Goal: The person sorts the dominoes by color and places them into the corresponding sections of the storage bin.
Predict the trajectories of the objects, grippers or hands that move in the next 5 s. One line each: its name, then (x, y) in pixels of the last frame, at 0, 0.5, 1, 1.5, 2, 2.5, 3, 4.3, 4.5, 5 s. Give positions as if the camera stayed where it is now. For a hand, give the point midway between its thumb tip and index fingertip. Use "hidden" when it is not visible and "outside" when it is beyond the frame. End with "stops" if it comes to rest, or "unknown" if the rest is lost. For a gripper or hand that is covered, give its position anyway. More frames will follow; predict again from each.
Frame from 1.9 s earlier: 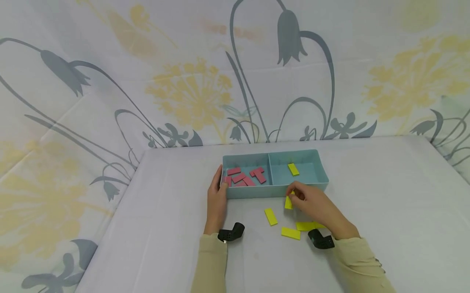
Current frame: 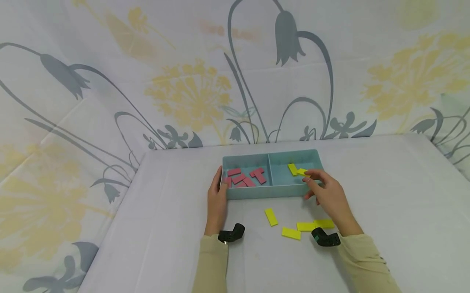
yellow domino: (303, 172) (307, 172) (311, 174) stops
yellow domino: (271, 216) (271, 216) (271, 216) (271, 216) (271, 216) (271, 216) (267, 215) (268, 216) (269, 209) (275, 196)
right hand: (306, 175) (305, 175) (305, 176) (307, 173) (294, 191) (276, 210) (266, 213) (270, 216) (268, 210) (274, 195)

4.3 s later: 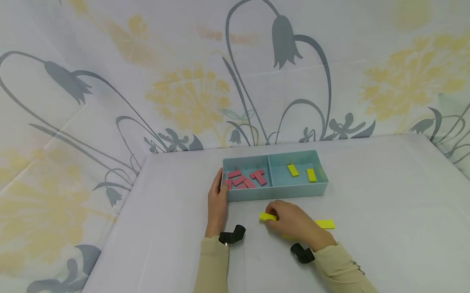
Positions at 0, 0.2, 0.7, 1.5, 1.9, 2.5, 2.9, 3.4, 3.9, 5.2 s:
yellow domino: (268, 217) (269, 210) (275, 197) (286, 181) (295, 177) (300, 176) (305, 171) (300, 167) stops
right hand: (270, 218) (268, 211) (274, 196) (290, 183) (298, 179) (301, 178) (303, 176) (302, 177) (305, 177) (284, 214)

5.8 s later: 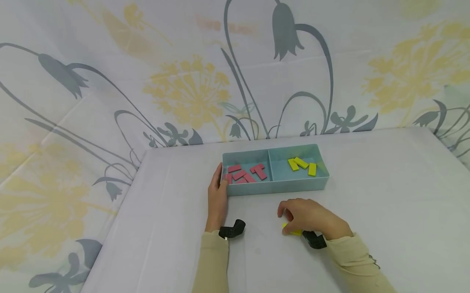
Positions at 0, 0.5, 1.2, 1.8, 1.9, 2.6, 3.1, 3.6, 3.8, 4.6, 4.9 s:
yellow domino: (292, 230) (292, 228) (287, 215) (286, 205) (285, 205) (280, 205) (285, 194) (291, 177) (296, 170) (300, 168) (300, 170)
right hand: (284, 224) (287, 224) (284, 210) (283, 199) (283, 198) (281, 197) (287, 187) (299, 174) (304, 170) stops

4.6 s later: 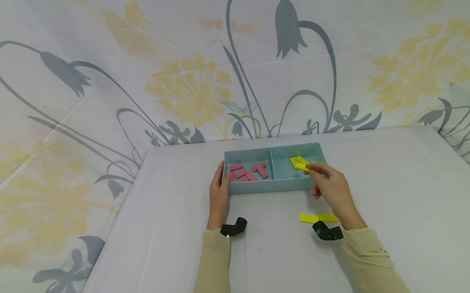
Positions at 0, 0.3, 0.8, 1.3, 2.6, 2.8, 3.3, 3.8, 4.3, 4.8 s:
right hand: (309, 168) (307, 169) (306, 170) (307, 170) (313, 176) (310, 178) (306, 187) (302, 206) (303, 219) (305, 220)

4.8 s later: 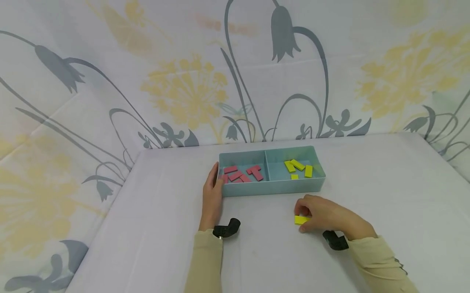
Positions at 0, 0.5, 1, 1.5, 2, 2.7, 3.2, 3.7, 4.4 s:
yellow domino: (303, 220) (300, 216) (299, 205) (293, 197) (291, 190) (297, 174) (296, 169) (289, 165) (285, 171)
right hand: (300, 222) (299, 216) (295, 208) (293, 197) (295, 191) (300, 178) (299, 171) (294, 166) (285, 173)

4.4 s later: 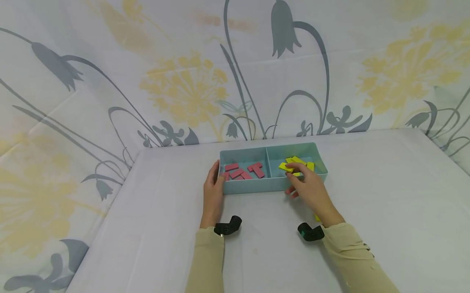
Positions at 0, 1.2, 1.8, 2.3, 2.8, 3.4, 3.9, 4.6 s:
yellow domino: (286, 168) (277, 167) stops
right hand: (287, 170) (287, 171) (294, 173) (297, 186) (309, 192) (314, 200) (318, 209) (321, 211)

